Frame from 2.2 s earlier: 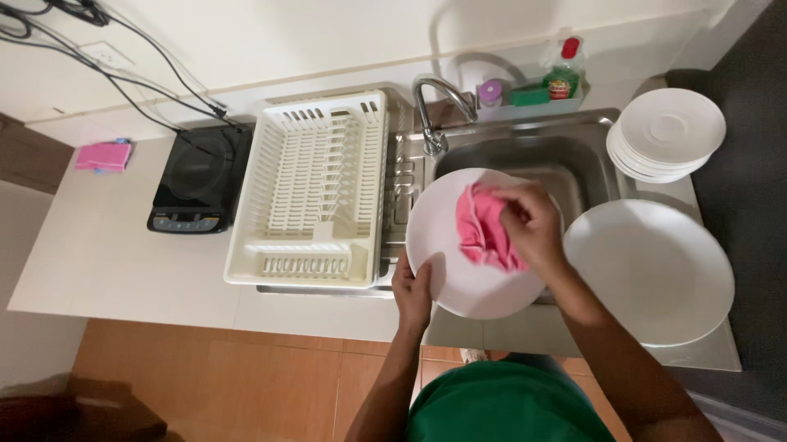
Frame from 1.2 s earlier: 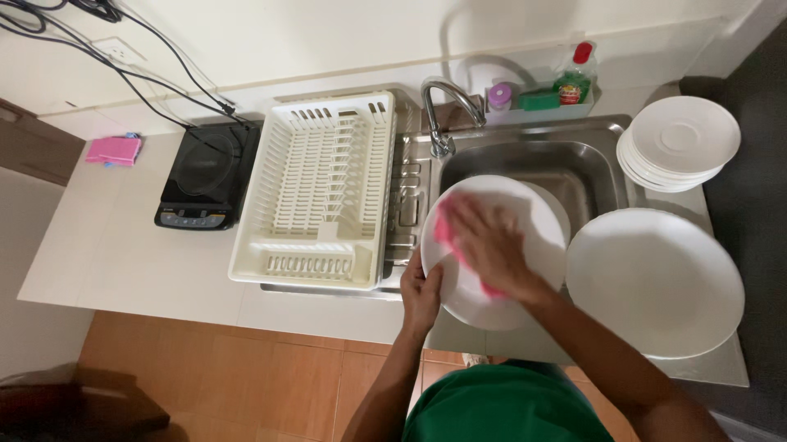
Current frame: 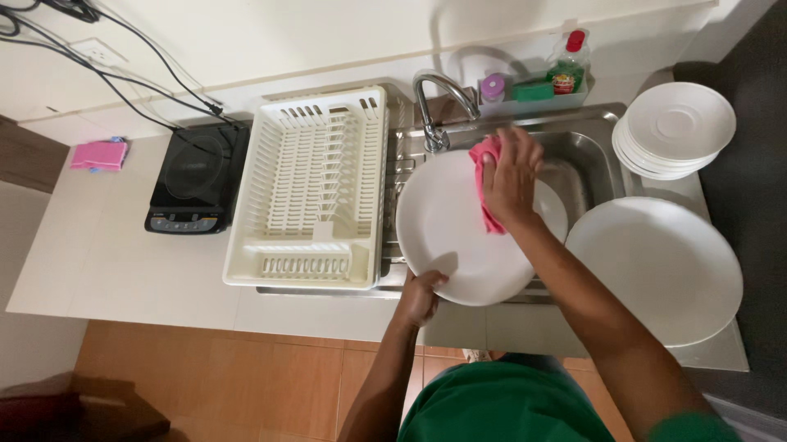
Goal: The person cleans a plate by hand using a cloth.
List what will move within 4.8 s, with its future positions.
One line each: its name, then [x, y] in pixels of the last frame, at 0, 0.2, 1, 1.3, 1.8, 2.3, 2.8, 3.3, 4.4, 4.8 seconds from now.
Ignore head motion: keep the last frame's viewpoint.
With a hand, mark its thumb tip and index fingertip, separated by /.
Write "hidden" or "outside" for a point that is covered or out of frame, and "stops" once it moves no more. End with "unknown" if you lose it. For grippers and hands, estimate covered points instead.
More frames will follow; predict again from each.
large white plate: [470, 227] [473, 225] [497, 240] [492, 233] [514, 243] [490, 228] [478, 224] [475, 226] [502, 229] [486, 224]
pink cloth: [491, 182] [454, 213] [488, 191] [474, 200] [481, 201] [495, 174] [498, 188] [495, 182] [476, 188] [513, 189]
left hand: [448, 282]/[443, 266] [448, 274]/[445, 262] [476, 295]/[480, 283] [473, 289]/[473, 272] [470, 267]/[473, 249] [464, 281]/[458, 259] [457, 276]/[448, 252] [458, 279]/[441, 263] [475, 277]/[467, 255] [465, 270]/[452, 249]
right hand: [490, 161]/[500, 135] [440, 204]/[442, 189] [481, 166]/[485, 151] [464, 189]/[469, 163] [451, 194]/[477, 192] [493, 140]/[504, 132] [487, 168]/[490, 156] [493, 175]/[486, 157] [468, 175]/[472, 169] [505, 183]/[498, 156]

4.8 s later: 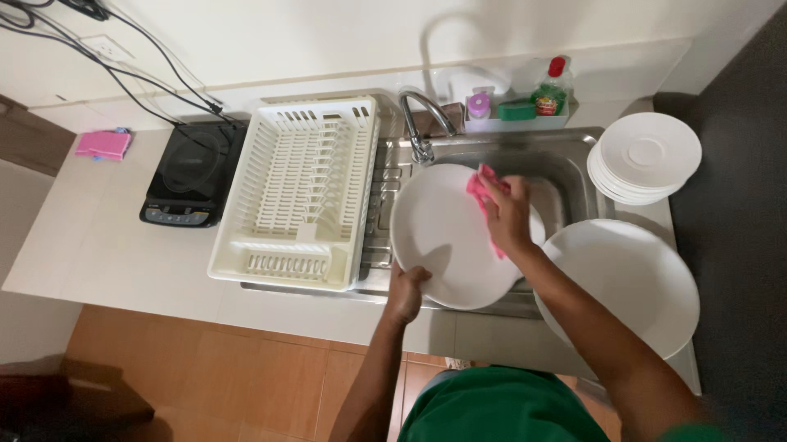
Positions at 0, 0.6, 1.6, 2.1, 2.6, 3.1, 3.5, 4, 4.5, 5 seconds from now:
large white plate: [460, 236] [454, 234] [435, 242] [481, 247] [468, 243] [466, 243] [475, 243] [460, 241] [453, 243] [459, 250]
pink cloth: [487, 204] [501, 203] [567, 209] [488, 208] [465, 223] [439, 250] [503, 205] [486, 196] [454, 223] [468, 224]
left hand: [435, 279]/[427, 258] [430, 280]/[419, 263] [371, 251]/[385, 232] [453, 264]/[462, 264] [447, 267]/[460, 262] [441, 268]/[454, 259] [457, 288]/[467, 277] [443, 283]/[451, 268] [432, 272]/[438, 262] [448, 285]/[453, 274]
right hand: [480, 198]/[475, 172] [484, 211]/[501, 192] [544, 208]/[567, 199] [498, 184]/[485, 172] [469, 205]/[462, 177] [430, 241]/[418, 218] [485, 167]/[485, 179] [472, 148]/[470, 149] [447, 210]/[437, 179] [470, 199]/[460, 171]

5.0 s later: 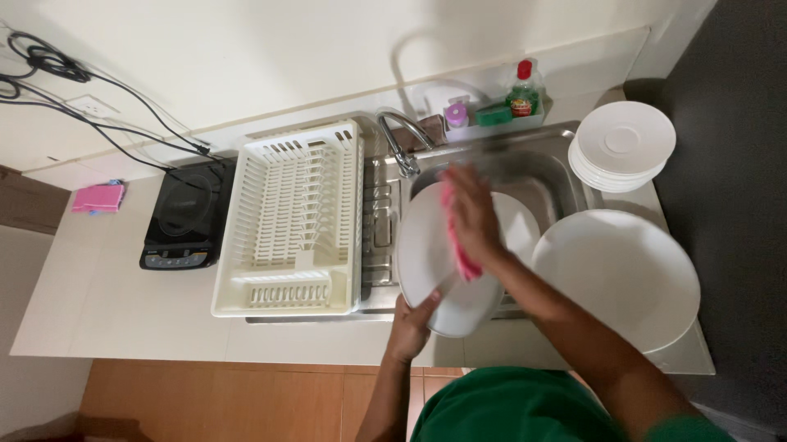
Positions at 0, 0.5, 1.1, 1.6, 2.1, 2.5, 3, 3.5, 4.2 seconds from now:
large white plate: [451, 258] [457, 257] [456, 251] [458, 267] [435, 247] [414, 239] [424, 251] [440, 261] [411, 248]
pink cloth: [457, 231] [461, 236] [488, 216] [437, 254] [447, 278] [457, 266] [470, 261] [463, 251] [481, 301]
left hand: [444, 294]/[449, 282] [459, 298]/[465, 287] [447, 309]/[451, 282] [443, 294]/[451, 281] [419, 271]/[418, 256] [399, 273]/[400, 263] [410, 279]/[411, 270] [433, 284]/[436, 276] [394, 277]/[393, 265]
right hand: [456, 206]/[443, 180] [454, 201]/[440, 179] [475, 172]/[484, 193] [403, 258]/[416, 252] [435, 261]/[425, 233] [455, 252]/[446, 226] [466, 245]/[463, 219] [460, 229]/[460, 205] [477, 267]/[475, 253]

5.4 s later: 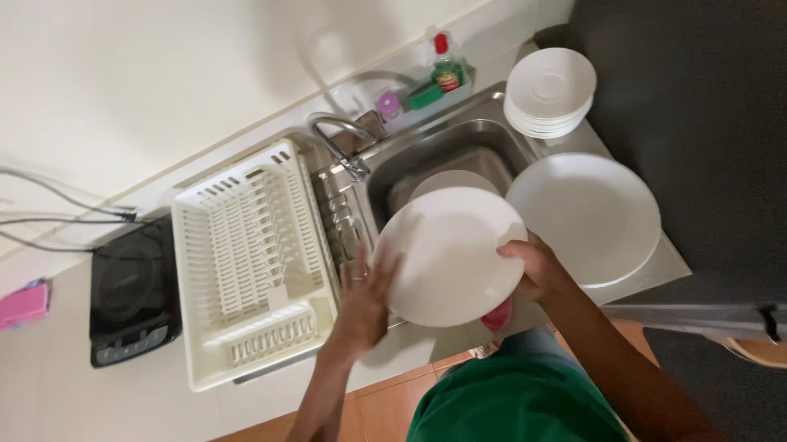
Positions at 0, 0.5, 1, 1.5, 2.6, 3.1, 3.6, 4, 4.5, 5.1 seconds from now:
large white plate: [451, 255] [520, 239] [567, 229] [574, 224] [579, 222] stops
left hand: [381, 318]/[401, 263] [454, 231]/[441, 214] [506, 213]/[495, 190] [512, 211]/[502, 187] [521, 214]/[498, 186] [426, 220]/[401, 212] [427, 236]/[410, 229] [425, 235]/[401, 230] [426, 240]/[401, 237] [418, 237]/[413, 234]
right hand: [504, 262]/[495, 232] [571, 251]/[586, 245] [607, 261]/[637, 251] [606, 257]/[645, 242] [621, 251]/[659, 228] [639, 268]/[680, 253] [555, 276]/[555, 263] [441, 214]/[474, 188] [469, 215]/[508, 209] [471, 214]/[502, 213]

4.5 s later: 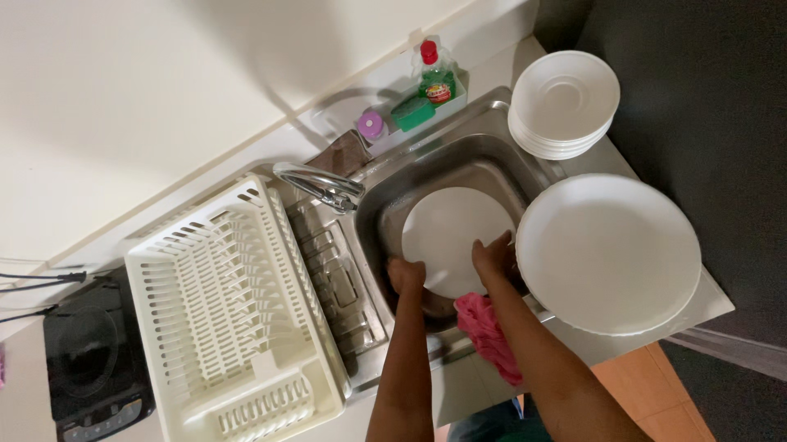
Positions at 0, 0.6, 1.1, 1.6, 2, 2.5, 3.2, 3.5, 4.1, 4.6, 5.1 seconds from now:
pink cloth: [486, 334] [486, 334] [486, 334] [486, 334] [483, 327] [478, 320] [477, 330] [456, 306] [414, 253] [445, 235] [412, 229]
white plate: [457, 242] [456, 242] [455, 247] [456, 253] [439, 275] [409, 294] [404, 307] [394, 336] [415, 377] [454, 381] [424, 342]
left hand: [425, 267]/[396, 264] [416, 265]/[411, 264] [414, 265]/[402, 260] [409, 269]/[398, 260] [402, 262]/[396, 251] [379, 258]/[364, 236] [366, 273]/[349, 248] [358, 326]/[328, 301] [390, 354]/[365, 325] [416, 360]/[387, 325] [416, 370]/[399, 336]
right hand: [473, 242]/[514, 230] [475, 241]/[509, 234] [476, 238]/[510, 235] [475, 244]/[503, 243] [465, 283]/[480, 264] [473, 310]/[478, 303] [484, 311]/[495, 312] [465, 301]/[452, 285] [387, 285]/[376, 247] [400, 230]/[420, 222] [388, 244]/[378, 214]

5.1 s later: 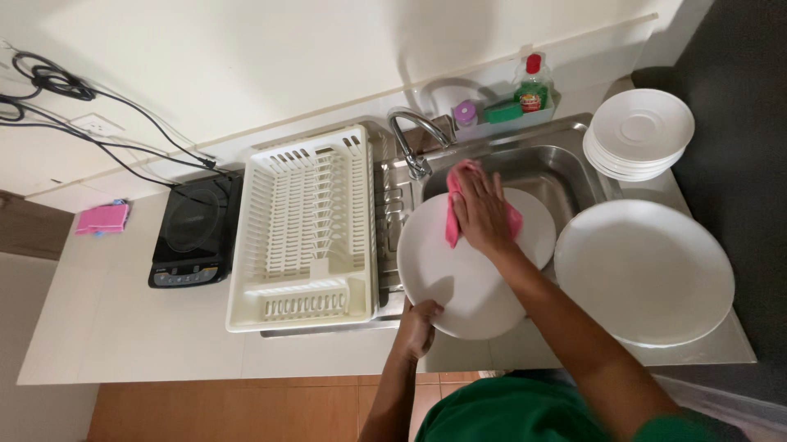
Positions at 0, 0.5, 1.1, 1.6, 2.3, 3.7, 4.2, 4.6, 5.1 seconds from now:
pink cloth: [476, 205] [451, 230] [476, 211] [463, 211] [454, 262] [475, 215] [489, 204] [520, 223] [448, 256]
white plate: [466, 264] [463, 256] [457, 252] [466, 265] [424, 233] [445, 239] [438, 226] [450, 259] [457, 255]
left hand: [441, 319]/[433, 292] [440, 307]/[439, 278] [441, 301]/[433, 278] [425, 287]/[439, 278] [399, 261]/[409, 254] [422, 269]/[421, 261] [362, 265]/[391, 269] [384, 267]/[399, 257] [414, 256]/[422, 258]
right hand: [456, 200]/[455, 177] [428, 243]/[420, 207] [454, 214]/[462, 183] [424, 194]/[433, 206] [433, 272]/[422, 237] [464, 217]/[474, 193] [501, 184]/[498, 182] [514, 199]/[510, 203] [422, 270]/[400, 252]

